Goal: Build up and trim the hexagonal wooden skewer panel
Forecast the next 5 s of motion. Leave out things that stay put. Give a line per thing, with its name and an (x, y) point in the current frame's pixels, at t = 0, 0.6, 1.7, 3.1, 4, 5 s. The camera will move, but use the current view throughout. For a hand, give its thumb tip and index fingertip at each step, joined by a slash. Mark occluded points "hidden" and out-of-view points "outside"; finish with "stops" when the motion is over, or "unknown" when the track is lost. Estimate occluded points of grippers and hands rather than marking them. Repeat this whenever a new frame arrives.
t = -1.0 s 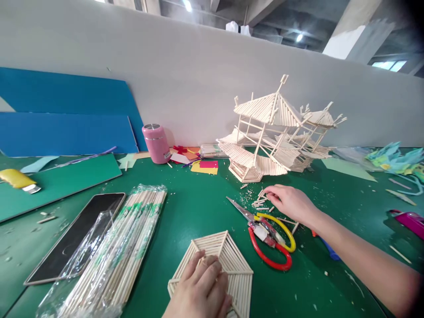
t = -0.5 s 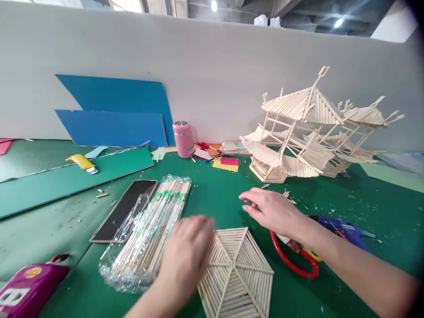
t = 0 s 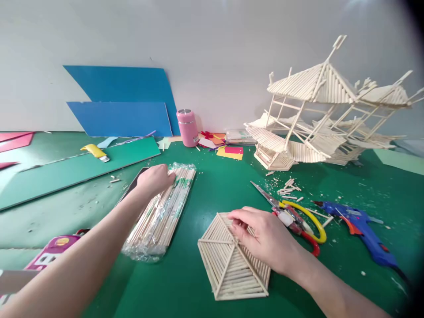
pair of wooden chopsticks: hidden hidden (238, 173) (240, 161) hidden hidden
clear plastic chopstick sleeve with green print: hidden hidden (236, 170) (245, 181) (266, 182) (300, 181)
left hand: (174, 174)/(169, 178) (174, 172)/(168, 174) (236, 143)/(244, 148) (246, 163)/(251, 177) (260, 186)/(248, 201) (278, 198)/(277, 209)
right hand: (236, 225)/(225, 221) (242, 219)/(235, 219) (251, 203)/(240, 216) (250, 206)/(245, 218) unknown

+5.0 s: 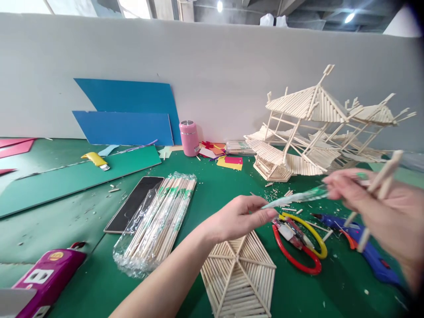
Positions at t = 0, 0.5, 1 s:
left hand: (279, 214)/(278, 224) (266, 201)/(266, 201) (308, 238)/(322, 248)

